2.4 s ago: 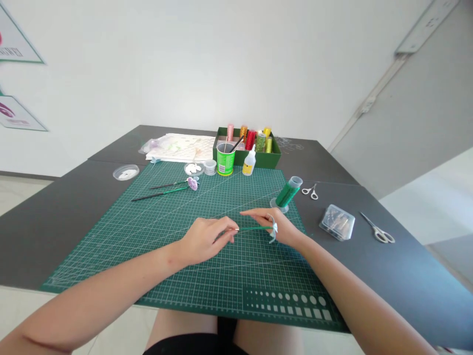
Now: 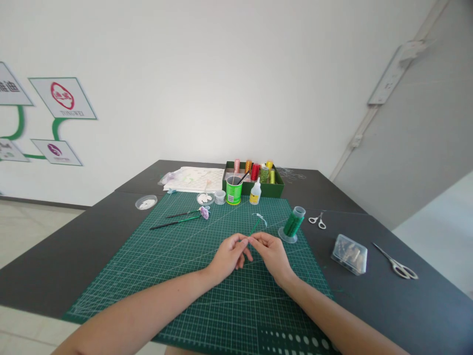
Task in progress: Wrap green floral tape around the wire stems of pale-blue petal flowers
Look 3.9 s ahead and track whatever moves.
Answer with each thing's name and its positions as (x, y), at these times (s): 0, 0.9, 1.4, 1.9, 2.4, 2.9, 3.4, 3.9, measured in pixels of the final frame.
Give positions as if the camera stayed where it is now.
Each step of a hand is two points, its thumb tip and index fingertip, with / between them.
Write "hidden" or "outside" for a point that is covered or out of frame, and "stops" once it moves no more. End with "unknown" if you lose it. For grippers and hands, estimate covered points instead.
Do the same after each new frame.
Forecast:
pale-blue petal flower on a green wire stem: (259, 227) (258, 241) (274, 270) (278, 277) (235, 209) (208, 193) (234, 207) (260, 226)
left hand: (250, 238)/(250, 246) (246, 246)/(246, 253) (254, 269)/(255, 277) (257, 272)/(255, 275) (232, 223)/(231, 226) (212, 204)/(208, 205) (233, 217)/(230, 218) (256, 239)/(253, 243)
right hand: (247, 237)/(248, 245) (255, 245)/(253, 253) (268, 231)/(259, 234) (259, 236)/(252, 239) (263, 235)/(255, 238) (313, 216)/(316, 230) (339, 205)/(336, 210) (251, 240)/(246, 236)

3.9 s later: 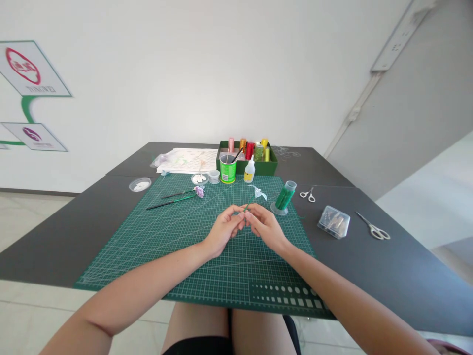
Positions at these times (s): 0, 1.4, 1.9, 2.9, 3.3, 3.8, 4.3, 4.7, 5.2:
pale-blue petal flower on a green wire stem: (252, 200) (255, 203) (255, 203) (254, 203) (251, 202) (257, 217) (268, 236) (271, 241) (271, 227)
left hand: (248, 212)/(245, 216) (247, 211)/(245, 219) (246, 211)/(245, 219) (244, 211)/(244, 218) (241, 208)/(240, 216) (244, 218)/(243, 224) (254, 235)/(251, 241) (256, 238)/(253, 245) (252, 228)/(252, 232)
right hand: (243, 213)/(239, 211) (245, 211)/(245, 215) (245, 211)/(246, 215) (247, 211)/(244, 216) (248, 214)/(243, 219) (259, 211)/(253, 215) (264, 205)/(254, 205) (263, 203)/(254, 201) (258, 208)/(251, 207)

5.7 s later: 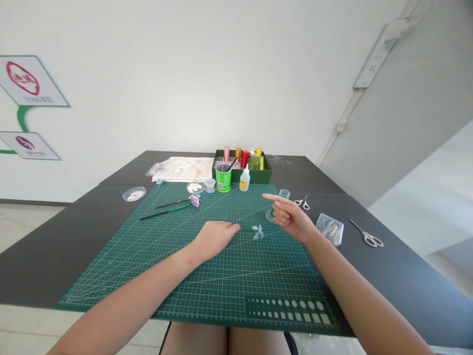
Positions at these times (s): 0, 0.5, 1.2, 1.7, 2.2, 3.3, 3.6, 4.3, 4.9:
pale-blue petal flower on a green wire stem: (250, 231) (237, 212) (248, 222) (241, 209) (245, 221) (240, 217) (238, 213) (239, 215) (241, 217)
left hand: (232, 232)/(235, 235) (220, 217)/(223, 217) (235, 226)/(235, 229) (232, 217)/(231, 219) (235, 226)/(236, 230) (227, 221)/(229, 225) (224, 218)/(228, 220) stops
right hand: (273, 203)/(261, 198) (300, 196)/(291, 177) (280, 200)/(274, 199) (254, 222)/(261, 223) (254, 219)/(250, 222) (287, 194)/(280, 210) (276, 203)/(271, 201) (256, 216)/(252, 220) (252, 219)/(250, 211)

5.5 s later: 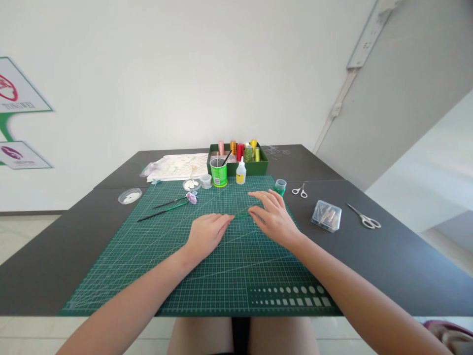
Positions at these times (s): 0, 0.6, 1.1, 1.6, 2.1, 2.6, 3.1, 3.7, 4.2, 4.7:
pale-blue petal flower on a green wire stem: (241, 214) (243, 216) (241, 215) (240, 215) (243, 217) (243, 219) (242, 219) (241, 218) (243, 221) (253, 238)
left hand: (230, 220)/(232, 219) (229, 221)/(233, 220) (226, 220)/(230, 220) (224, 219)/(230, 219) (230, 222)/(234, 221) (228, 222)/(232, 222) (227, 222)/(232, 221) (227, 222)/(231, 221) (228, 224)/(233, 224) (236, 237)/(241, 240)
right hand: (252, 210)/(250, 214) (262, 197)/(260, 201) (274, 186)/(274, 191) (265, 199)/(259, 198) (251, 213)/(242, 209) (257, 203)/(251, 205) (259, 201)/(253, 203) (264, 197)/(257, 199) (266, 194)/(260, 197) (257, 201)/(252, 205)

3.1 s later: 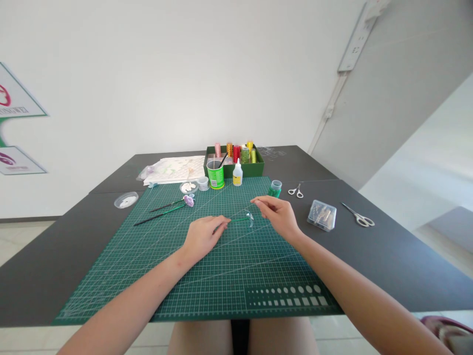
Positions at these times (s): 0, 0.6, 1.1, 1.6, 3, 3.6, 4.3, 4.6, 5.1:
pale-blue petal flower on a green wire stem: (239, 220) (238, 219) (241, 223) (250, 239) (236, 210) (236, 209) (238, 219) (249, 234) (207, 189)
left hand: (224, 224)/(230, 223) (224, 223)/(229, 223) (225, 225)/(231, 226) (234, 238)/(239, 242) (225, 218)/(227, 218) (227, 218)/(227, 217) (224, 224)/(229, 225) (232, 234)/(238, 236) (203, 200)/(202, 197)
right hand: (256, 202)/(250, 204) (260, 198)/(254, 200) (262, 195)/(257, 198) (253, 202)/(249, 206) (262, 209)/(247, 201) (246, 213)/(244, 196) (248, 212)/(244, 219) (250, 206)/(244, 214) (263, 192)/(264, 211)

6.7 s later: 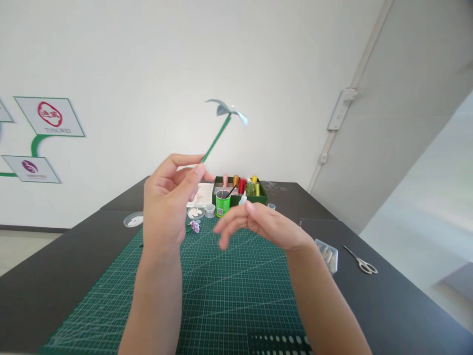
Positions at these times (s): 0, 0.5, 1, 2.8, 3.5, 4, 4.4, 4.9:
pale-blue petal flower on a green wire stem: (220, 133) (57, 124) (33, 115) (297, 244) (304, 235) (268, 205) (259, 199) (257, 199)
left hand: (205, 164)/(201, 160) (95, 156)/(77, 152) (80, 149)/(68, 144) (260, 235)/(265, 244) (259, 232)/(263, 242) (241, 209)/(253, 207) (235, 203)/(245, 202) (231, 202)/(240, 205)
right hand: (245, 195)/(220, 225) (327, 177)/(337, 198) unknown

